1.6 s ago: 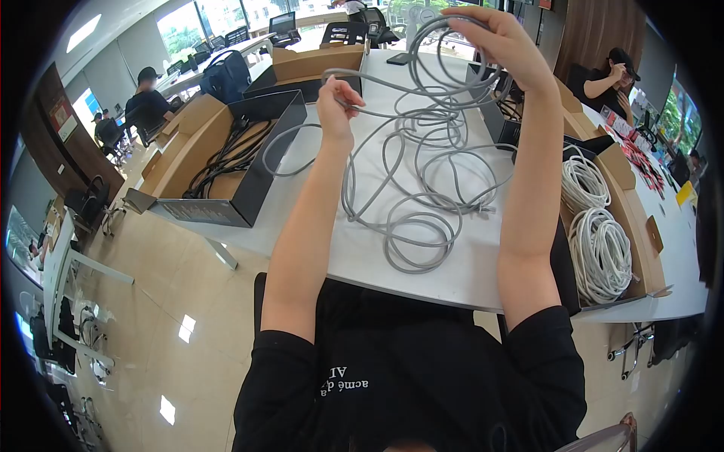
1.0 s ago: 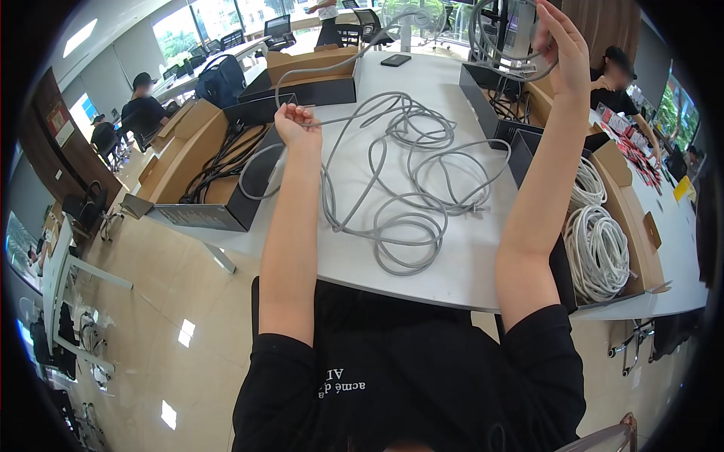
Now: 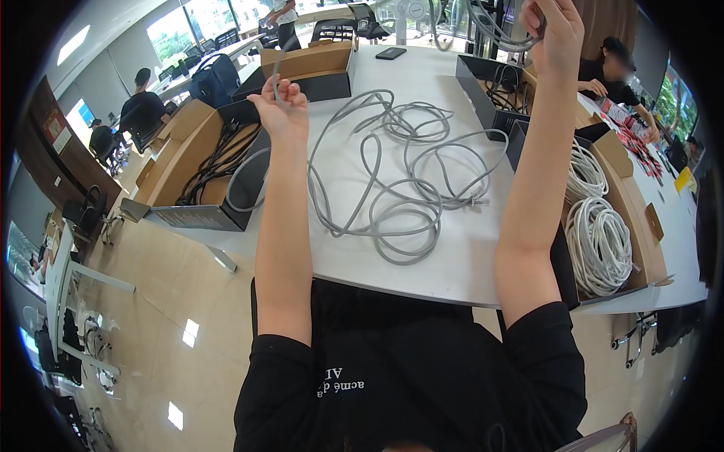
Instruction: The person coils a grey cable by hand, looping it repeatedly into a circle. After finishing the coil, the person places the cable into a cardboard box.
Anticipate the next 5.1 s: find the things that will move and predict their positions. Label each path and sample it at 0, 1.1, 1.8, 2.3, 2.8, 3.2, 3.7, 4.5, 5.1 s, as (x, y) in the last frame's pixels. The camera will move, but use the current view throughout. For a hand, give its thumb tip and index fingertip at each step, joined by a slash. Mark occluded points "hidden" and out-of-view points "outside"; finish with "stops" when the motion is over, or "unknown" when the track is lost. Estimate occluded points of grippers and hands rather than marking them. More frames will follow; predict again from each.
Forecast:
grey cable: (498, 34) (399, 87) (378, 78) (362, 97) (374, 66) (435, 38) (414, 46) (385, 94) (400, 91)
left hand: (245, 96)/(276, 78) (366, 76)/(374, 103) (327, 61)/(343, 80) (307, 77)/(315, 102) (320, 59)/(361, 74) (369, 85)/(370, 97) (324, 64)/(360, 77) (326, 65)/(354, 83) (356, 36)/(349, 63)
right hand: outside (394, 38)/(391, 34) (375, 36)/(370, 27) (333, 59)/(348, 60) (388, 13)/(391, 31) (473, 0)/(466, 14) outside/(454, 10) (364, 55)/(379, 62) (388, 59)/(385, 41)

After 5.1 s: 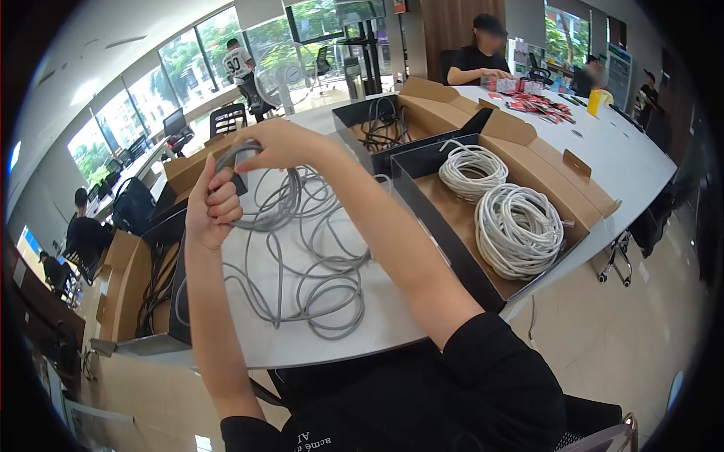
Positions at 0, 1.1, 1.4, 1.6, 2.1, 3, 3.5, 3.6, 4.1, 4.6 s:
grey cable: (260, 192) (336, 130) (296, 146) (276, 150) (274, 178) (289, 114) (279, 160) (276, 159) (271, 153) (198, 142)
left hand: (208, 160)/(210, 188) (302, 149)/(308, 149) (268, 146)/(283, 157) (244, 145)/(252, 154) (242, 153)/(240, 161) (253, 157)/(251, 169) (238, 142)/(253, 139) (247, 153)/(268, 137) (247, 140)/(247, 147) (172, 152)/(185, 158)
right hand: (241, 169)/(236, 149) (329, 47)/(308, 87) (251, 85)/(255, 111) (237, 119)/(232, 110) (230, 146)/(246, 157) (286, 69)/(288, 75) (260, 139)/(267, 136) (251, 120)/(250, 117) (264, 101)/(257, 99) (337, 140)/(333, 137)

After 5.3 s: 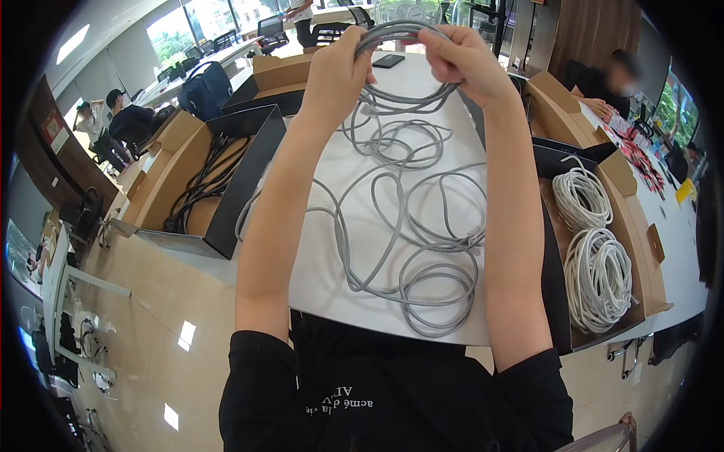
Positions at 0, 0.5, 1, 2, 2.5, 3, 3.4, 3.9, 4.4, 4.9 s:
grey cable: (407, 73) (458, 52) (430, 86) (356, 51) (397, 74) (432, 29) (399, 19) (367, 50) (384, 74) (401, 44)
left hand: (378, 47)/(375, 46) (392, 100)/(378, 100) (407, 81)/(409, 52) (320, 26)/(322, 38) (373, 42)/(366, 40) (397, 51)/(407, 52) (351, 26)/(393, 31) (330, 28)/(328, 43) (359, 40)/(362, 52) (362, 29)/(380, 36)
right hand: (418, 38)/(411, 51) (485, 9)/(475, 27) (419, 47)/(424, 58) (447, 109)/(441, 106) (412, 49)/(407, 32) outside/(488, 9) outside/(451, 18) (416, 15)/(390, 31) (386, 21)/(388, 43) (437, 4)/(437, 23)

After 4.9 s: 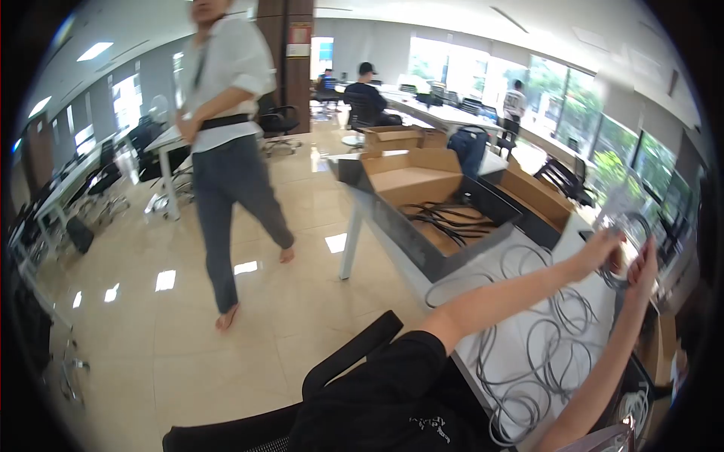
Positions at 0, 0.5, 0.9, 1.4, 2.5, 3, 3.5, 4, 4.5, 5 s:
grey cable: (626, 251) (638, 250) (614, 271) (643, 261) (644, 270) (632, 275) (638, 262) (641, 253) (657, 260) (656, 256)
left hand: (620, 232)/(622, 241) (643, 209)/(642, 236) (630, 207)/(618, 250) (636, 254)/(635, 264) (640, 275)/(633, 279) (636, 260)/(632, 260) (632, 252)/(627, 256) (640, 229)/(637, 236) (638, 295)/(647, 251) (648, 268)/(645, 267)
right hand: (652, 237)/(645, 249) (661, 243)/(651, 252) (637, 240)/(629, 243) (681, 251)/(668, 249) (664, 253)/(663, 241) (647, 263)/(642, 263) (665, 260)/(659, 267) (656, 253)/(649, 260) (673, 258)/(668, 263) (666, 253)/(662, 275)

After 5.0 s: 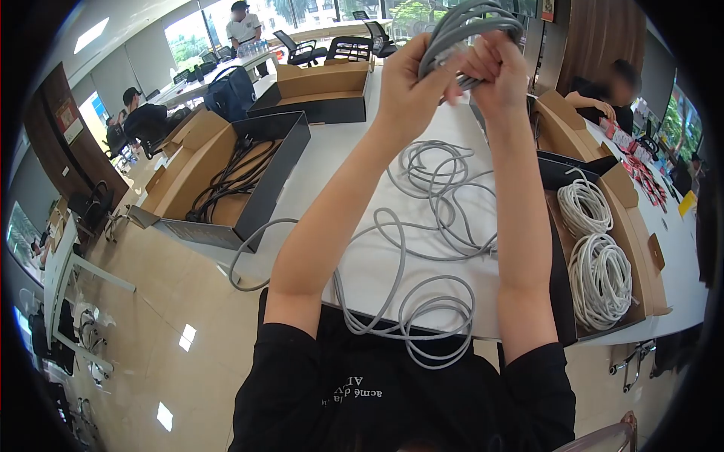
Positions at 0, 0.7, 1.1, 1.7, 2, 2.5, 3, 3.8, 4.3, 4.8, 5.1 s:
grey cable: (469, 40) (433, 100) (437, 87) (428, 96) (436, 77) (434, 88) (443, 56) (433, 80) (455, 51) (419, 44) (427, 61)
left hand: (463, 60)/(457, 62) (423, 93)/(412, 89) (435, 90)/(424, 84) (428, 101)/(424, 100) (436, 79)/(427, 77) (449, 70)/(424, 76) (442, 49)/(416, 32) (428, 39)/(422, 73) (455, 50)/(434, 40) (385, 25)/(392, 57) (395, 29)/(383, 57)
right hand: (487, 30)/(499, 58) (429, 105)/(413, 65) (443, 92)/(448, 85) (434, 109)/(443, 109) (463, 65)/(465, 93) (444, 55)/(438, 56) (507, 19)/(494, 42) (435, 57)/(446, 68) (480, 31)/(499, 54) (443, 34)/(438, 41) (495, 15)/(447, 22)

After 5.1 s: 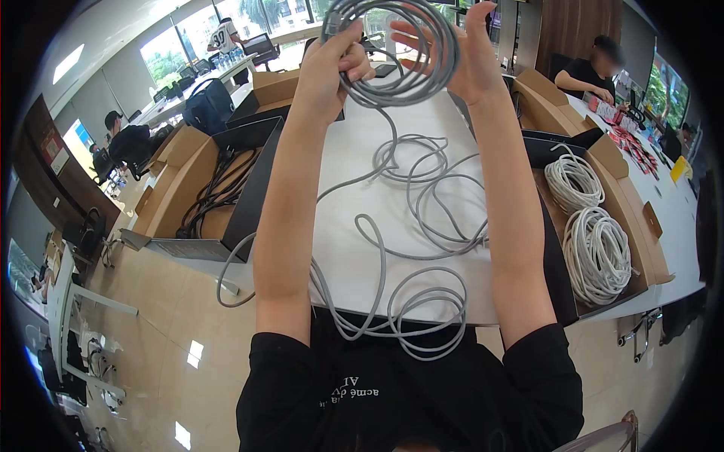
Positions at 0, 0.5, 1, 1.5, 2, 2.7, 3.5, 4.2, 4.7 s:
grey cable: (390, 51) (416, 95) (412, 100) (429, 91) (410, 81) (423, 96) (432, 59) (384, 47) (384, 61)
left hand: (354, 24)/(344, 54) (402, 64)/(378, 80) (402, 58)/(370, 79) (404, 51)/(392, 59) (377, 50)/(364, 52) (410, 96)/(395, 93) (423, 95)/(412, 49) (363, 19)/(359, 44) (380, 27)/(356, 51)
right hand: outside/(407, 10) (427, 37)/(401, 65) (445, 18)/(423, 15) (428, 17)/(413, 24) (421, 67)/(396, 30) (412, 61)/(405, 51) (457, 17)/(450, 19) (406, 32)/(400, 20) (409, 63)/(406, 20)

